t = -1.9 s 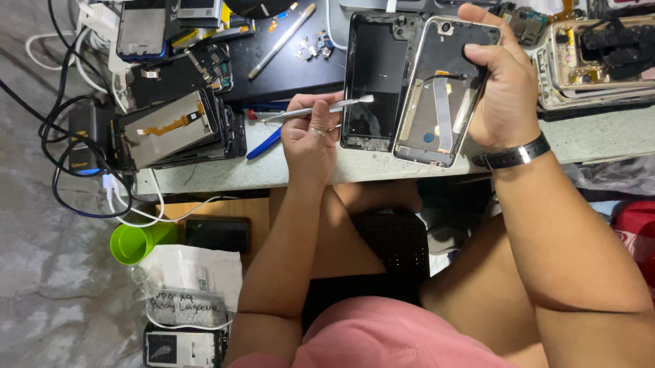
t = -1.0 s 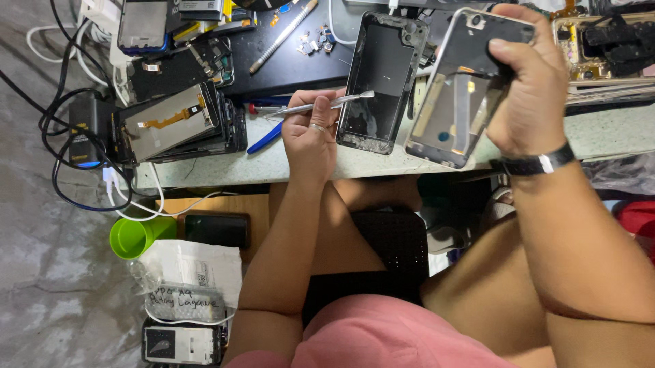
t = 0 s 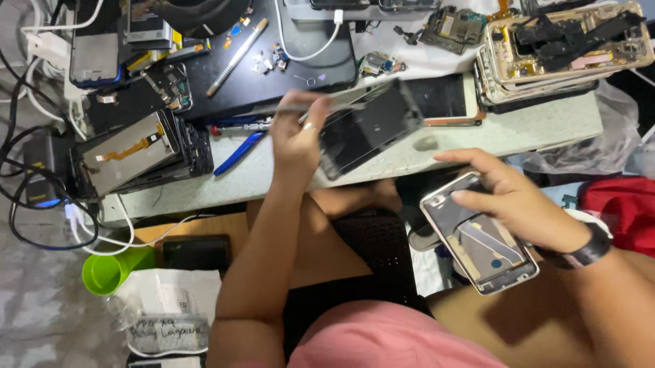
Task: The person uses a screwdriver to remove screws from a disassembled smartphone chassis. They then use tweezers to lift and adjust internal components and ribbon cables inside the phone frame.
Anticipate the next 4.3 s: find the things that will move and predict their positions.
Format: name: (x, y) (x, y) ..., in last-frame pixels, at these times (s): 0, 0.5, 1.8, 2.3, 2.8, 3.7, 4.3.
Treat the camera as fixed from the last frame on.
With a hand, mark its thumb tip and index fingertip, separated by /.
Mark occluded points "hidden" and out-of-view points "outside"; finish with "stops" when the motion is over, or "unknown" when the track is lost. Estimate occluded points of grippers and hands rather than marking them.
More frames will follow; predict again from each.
phone chassis with ribbon cable: (479, 233) (473, 228) (410, 138) (364, 118) (363, 121) (356, 133) (351, 138)
black phone back cover: (369, 127) (439, 114) (401, 80) stops
metal pry tool: (307, 105) (379, 82) (351, 116) (290, 139) (285, 117) (279, 122) (269, 121)
left hand: (322, 101)/(325, 104) (403, 75)/(400, 69) (354, 117)/(351, 108) (312, 133)/(311, 119) (303, 127)/(307, 116) (301, 128)/(302, 118) (296, 125)/(296, 114)
right hand: (459, 198)/(443, 157) (449, 191)/(456, 118) (455, 105)/(450, 92) (413, 100)/(414, 83) (412, 109)/(418, 86) (373, 139)/(373, 116) (401, 156)/(387, 150)

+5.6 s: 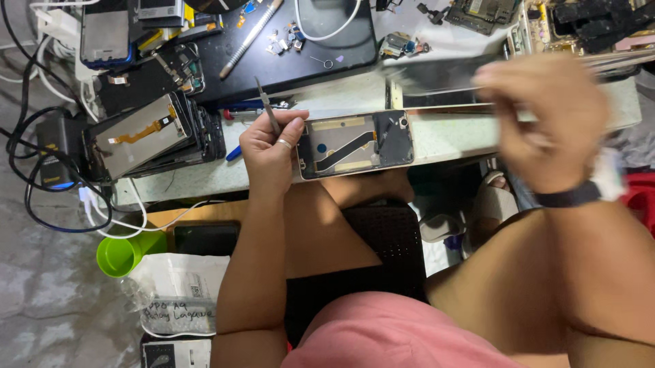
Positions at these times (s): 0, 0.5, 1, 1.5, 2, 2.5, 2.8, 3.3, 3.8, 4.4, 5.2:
phone chassis with ribbon cable: (355, 144) (352, 145) (350, 138) (344, 125) (377, 106) (382, 110) (381, 112) (381, 113) (382, 112) (374, 118) (374, 118)
black phone back cover: (448, 76) (463, 91) (450, 79) (461, 81) stops
metal pry tool: (272, 118) (263, 118) (250, 119) (244, 114) (294, 97) (306, 122) (299, 120) (282, 135) (283, 124) (282, 111) (282, 120)
red-capped precision screwdriver: (251, 114) (251, 114) (251, 114) (251, 114) (251, 114) (251, 114) (251, 114) (251, 114) (251, 114) (268, 98) (266, 115)
left hand: (300, 120)/(301, 112) (293, 122)/(294, 114) (284, 118)/(284, 110) (276, 118)/(280, 111) (318, 90)/(321, 83) (326, 122)/(315, 115) (299, 143)/(299, 91) (272, 157)/(278, 141) (274, 139)/(279, 118) (270, 106)/(272, 100) (272, 123)/(276, 110)
right hand: (498, 85)/(490, 86) (517, 84)/(511, 85) (444, 113)/(446, 103) (428, 99)/(430, 81) (427, 131)/(428, 82) (427, 140)/(442, 104) (427, 138)/(432, 91) (430, 138)/(433, 96) (439, 126)/(445, 101) (439, 117)/(447, 112) (314, 109)/(301, 106)

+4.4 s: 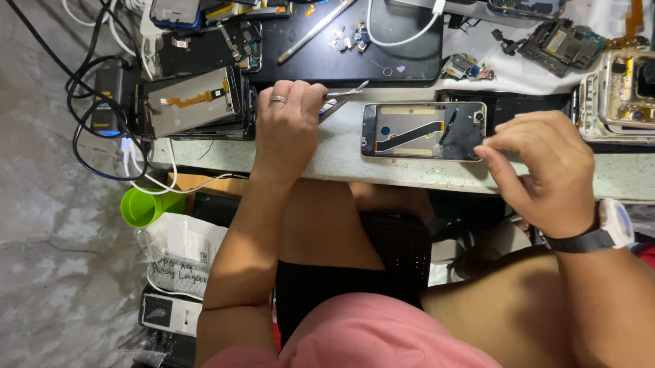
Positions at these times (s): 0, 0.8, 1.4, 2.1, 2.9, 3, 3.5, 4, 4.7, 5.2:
metal pry tool: (330, 107) (329, 117) (268, 120) (323, 134) (307, 33) (312, 30) (310, 38) stops
red-capped precision screwdriver: (330, 95) (326, 112) (311, 113) (330, 114) (301, 53) (305, 51) (400, 154) (446, 171) (427, 182) (440, 178)
left hand: (317, 99)/(321, 94) (316, 117)/(323, 105) (269, 121)/(262, 106) (325, 117)/(319, 110) (281, 45)/(286, 47) (282, 41)/(285, 45) (419, 159)/(402, 145) (460, 179)/(430, 169) (413, 194)/(415, 176) (428, 200)/(425, 181)
right hand: (483, 147)/(494, 144) (360, 112)/(348, 107) (351, 109)/(352, 107) (377, 98)/(371, 102) (489, 86)/(497, 76) (502, 93)/(515, 83) (479, 151)/(484, 146) (479, 159)/(486, 154) (473, 168)/(479, 162) (475, 158)/(476, 153)

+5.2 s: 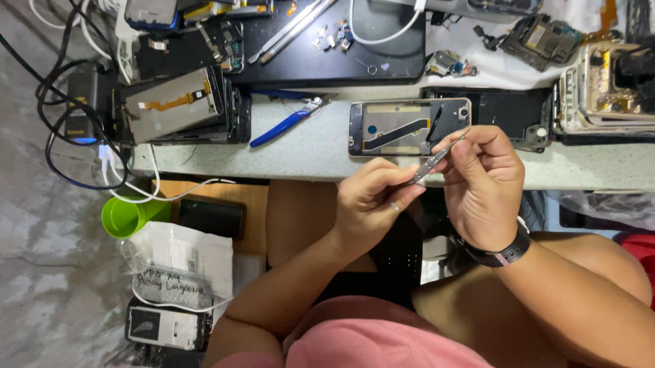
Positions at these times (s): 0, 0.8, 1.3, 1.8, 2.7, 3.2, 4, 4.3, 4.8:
red-capped precision screwdriver: (430, 164) (411, 157) (409, 179) (402, 169) (376, 156) (334, 71) (349, 89) (349, 89) (355, 81)
left hand: (420, 190)/(416, 171) (400, 175)/(399, 158) (395, 182)/(398, 174) (389, 173)/(389, 166) (374, 169)/(362, 137) (333, 78)/(305, 45) (349, 90)/(340, 62) (349, 91)/(338, 60) (355, 82)/(349, 52)
right hand: (464, 146)/(464, 141) (449, 138)/(440, 124) (452, 184)/(446, 177) (451, 177)/(433, 165) (401, 167)/(398, 155) (418, 165)/(433, 116) (413, 167)/(432, 107) stops

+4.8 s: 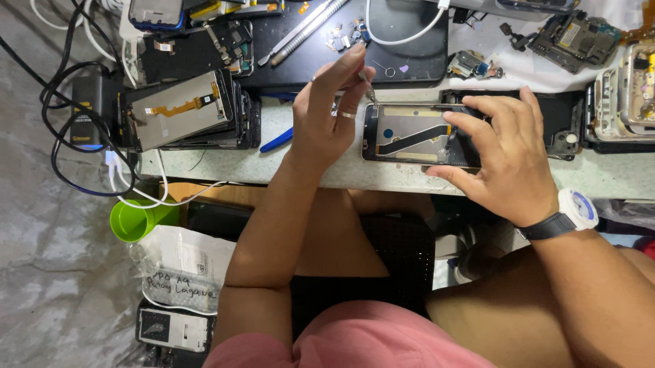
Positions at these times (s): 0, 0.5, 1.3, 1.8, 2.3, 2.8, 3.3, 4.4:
left hand: (366, 83)/(359, 53) (380, 83)/(385, 52) (382, 92)/(374, 61) (384, 95)/(367, 61) (373, 99)/(357, 69) (370, 98)/(358, 71) (371, 101)/(361, 71) (374, 90)/(356, 52)
right hand: (423, 170)/(445, 109) (423, 169)/(444, 107) (422, 168)/(440, 111) (421, 166)/(439, 111) (419, 169)/(436, 113) (421, 170)/(438, 113) (414, 173)/(428, 117) (403, 167)/(414, 122)

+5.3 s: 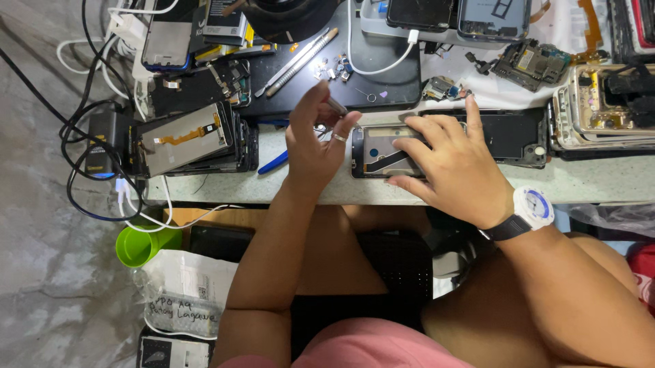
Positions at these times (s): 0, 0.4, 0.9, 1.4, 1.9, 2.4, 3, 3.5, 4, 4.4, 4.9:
phone chassis with ribbon cable: (410, 151) (408, 150) (408, 150) (408, 150) (421, 139) stops
red-capped precision screwdriver: (338, 107) (347, 113) (347, 117) (325, 111) (325, 113) (351, 126) (362, 119) (365, 114) (372, 113) stops
left hand: (356, 116)/(320, 85) (355, 124)/(316, 80) (357, 122)/(317, 86) (335, 113)/(296, 80) (340, 122)/(305, 93) (359, 135)/(337, 108) (375, 127)/(358, 99) (380, 124)/(364, 90) (385, 126)/(379, 90) (386, 131)/(375, 100) (386, 131)/(377, 93)
right hand: (391, 184)/(400, 145) (393, 163)/(397, 141) (380, 148)/(394, 144) (408, 187)/(413, 137) (436, 170)/(439, 116) (438, 174)/(442, 120) (440, 174)/(443, 120) (439, 174)/(442, 120) (439, 175)/(439, 123) stops

